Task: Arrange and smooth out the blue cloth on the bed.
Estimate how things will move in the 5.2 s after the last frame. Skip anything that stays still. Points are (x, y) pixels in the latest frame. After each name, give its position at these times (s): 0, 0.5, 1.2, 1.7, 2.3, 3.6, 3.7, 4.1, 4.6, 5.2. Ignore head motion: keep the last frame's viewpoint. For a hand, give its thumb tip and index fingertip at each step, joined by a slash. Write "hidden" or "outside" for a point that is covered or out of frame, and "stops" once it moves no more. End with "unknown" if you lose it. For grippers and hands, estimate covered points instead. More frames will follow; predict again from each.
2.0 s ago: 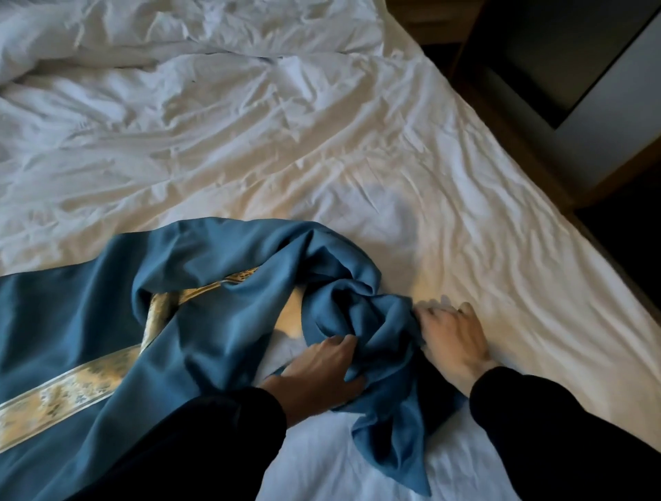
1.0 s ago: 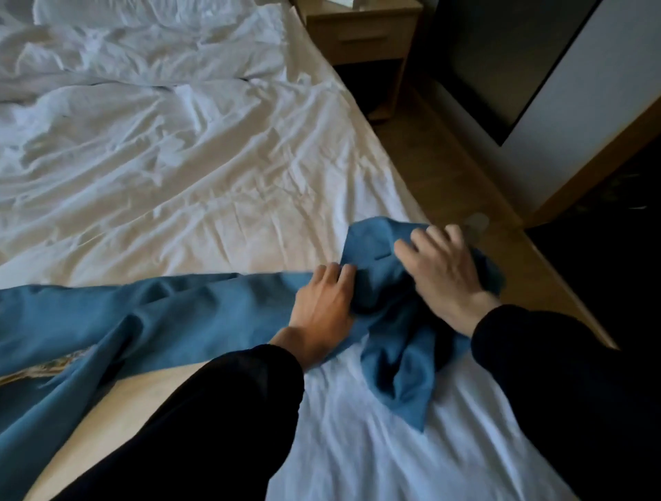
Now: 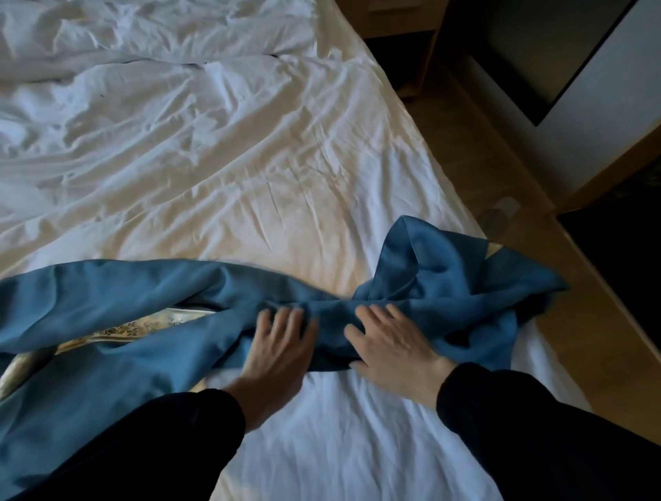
blue cloth with gold stripe: (227, 325) (223, 359) (271, 346) (278, 330) (272, 326) (258, 326) (256, 322) (254, 291) (287, 297) (339, 291)
left hand: (290, 361)/(302, 324) (324, 458)/(314, 432) (278, 302)/(270, 280) (271, 255)/(271, 249) (252, 273)/(242, 268) (251, 269)/(255, 263) (248, 249)/(249, 250) (242, 193)/(233, 197) (307, 252)/(312, 235) (482, 294)/(459, 260)
right hand: (368, 366)/(367, 341) (365, 438)/(365, 427) (374, 288)/(357, 276) (335, 277)/(354, 283) (346, 299)/(346, 291) (323, 273)/(324, 257) (317, 288)/(319, 266) (334, 198)/(339, 198) (364, 243)/(368, 225) (513, 310)/(521, 305)

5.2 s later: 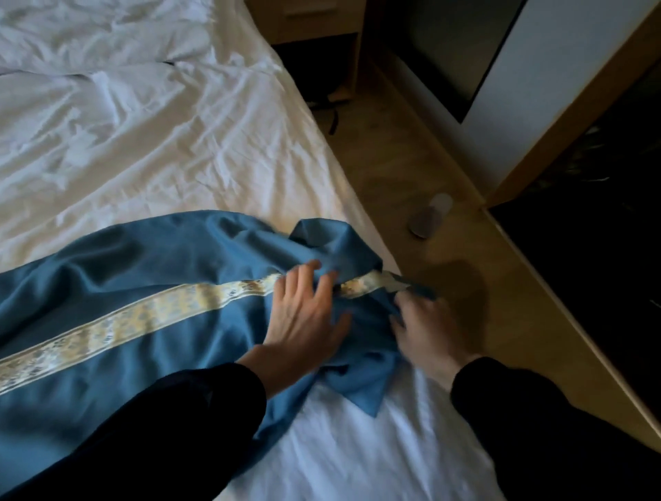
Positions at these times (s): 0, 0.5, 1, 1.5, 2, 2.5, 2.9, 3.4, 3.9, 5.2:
blue cloth with gold stripe: (191, 325) (220, 325) (204, 291) (264, 227) (330, 292) (341, 283) (336, 286) (307, 294) (223, 308) (201, 355)
left hand: (347, 312)/(330, 276) (326, 289)/(334, 284) (325, 253)/(333, 247) (398, 236)/(387, 193) (397, 212)/(388, 215) (402, 206)/(373, 183) (351, 240)/(352, 231) (350, 234)/(346, 224) (366, 346)/(353, 330) (355, 402)/(343, 386)
right hand: (395, 321)/(399, 316) (386, 299)/(389, 293) (389, 265)/(404, 254) (397, 325)/(400, 309) (392, 294)/(402, 262) (504, 272)/(504, 275) (398, 326)/(403, 288) (405, 355)/(398, 342) (382, 334)/(379, 331) (382, 372)/(393, 380)

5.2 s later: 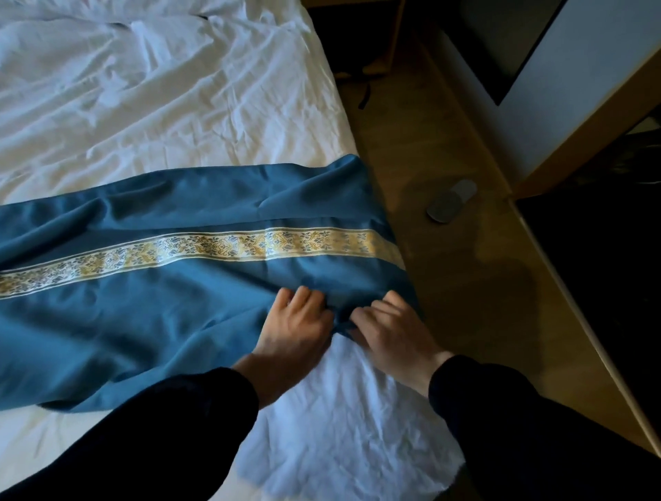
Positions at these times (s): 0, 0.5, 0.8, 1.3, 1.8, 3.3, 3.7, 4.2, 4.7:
blue cloth with gold stripe: (186, 274) (242, 275) (261, 276) (271, 274) (251, 269) (222, 229) (180, 242) (118, 276) (30, 316)
left hand: (324, 342)/(314, 326) (360, 353)/(346, 354) (380, 366)/(364, 365) (342, 372)/(361, 366) (364, 345)/(347, 338) (195, 144)/(193, 130) (182, 186)/(181, 178) (118, 346)/(125, 309) outside
right hand: (350, 317)/(362, 327) (429, 346)/(429, 344) (505, 384)/(496, 368) (491, 386)/(496, 374) (429, 344)/(416, 335) (263, 146)/(264, 127) (229, 208)/(228, 178) (140, 372)/(138, 337) (57, 454)/(32, 441)

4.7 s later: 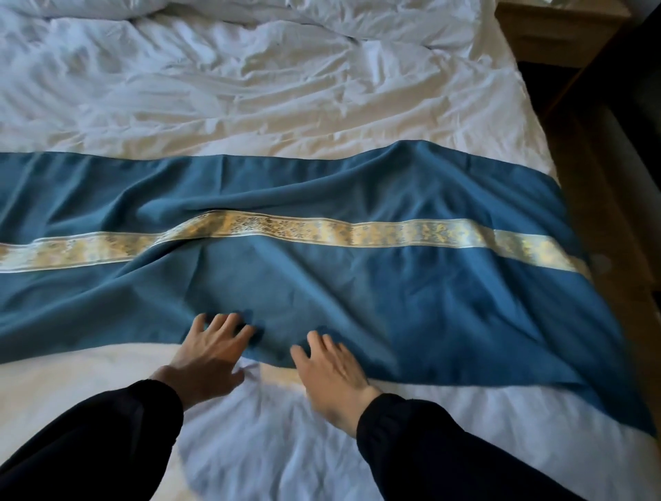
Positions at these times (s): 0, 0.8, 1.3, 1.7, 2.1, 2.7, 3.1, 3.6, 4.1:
blue cloth with gold stripe: (315, 253) (221, 255) (236, 235) (243, 232) (225, 227) (136, 239) (73, 238) (88, 251) (53, 260)
left hand: (233, 381)/(244, 337) (165, 336)/(161, 334) (208, 181)/(215, 166) (207, 160)/(210, 158) (191, 154)/(198, 148) (123, 210)/(140, 215) (20, 277)/(51, 280) (14, 374)/(25, 347) outside
right hand: (321, 374)/(304, 355) (179, 340)/(215, 341) (261, 186)/(259, 179) (266, 155)/(260, 156) (241, 154)/(243, 143) (147, 219)/(153, 195) (77, 316)/(77, 284) (79, 352)/(72, 356) outside

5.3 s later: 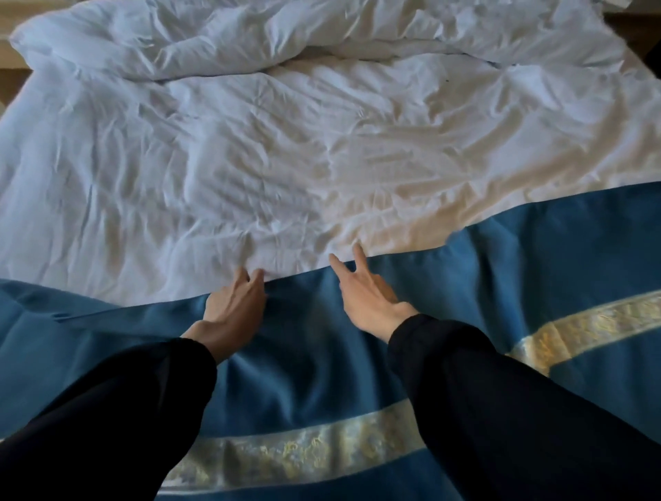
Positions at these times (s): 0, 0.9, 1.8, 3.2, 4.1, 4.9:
blue cloth with gold stripe: (330, 393) (280, 359) (223, 432) outside (21, 449) outside
left hand: (261, 291)/(257, 274) (216, 281)/(219, 239) outside outside outside outside
right hand: (360, 300)/(334, 255) (277, 288)/(262, 260) outside outside outside outside

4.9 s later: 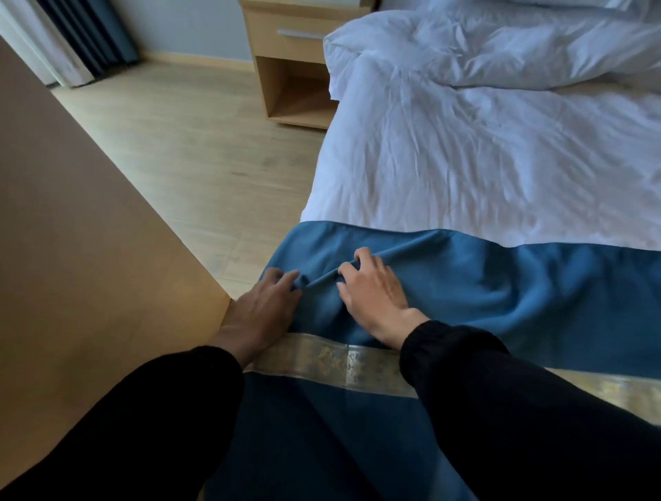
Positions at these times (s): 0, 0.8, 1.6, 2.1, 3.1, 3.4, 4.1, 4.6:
blue cloth with gold stripe: (454, 315) (397, 322) (441, 283) (449, 376) (466, 448) (498, 470) (553, 472) outside
left hand: (299, 286)/(299, 268) (321, 225)/(320, 225) (316, 261)/(301, 243) (296, 392)/(295, 363) outside outside outside outside
right hand: (339, 281)/(346, 274) (366, 210)/(364, 215) (324, 268)/(329, 236) (326, 406)/(317, 383) outside outside outside outside

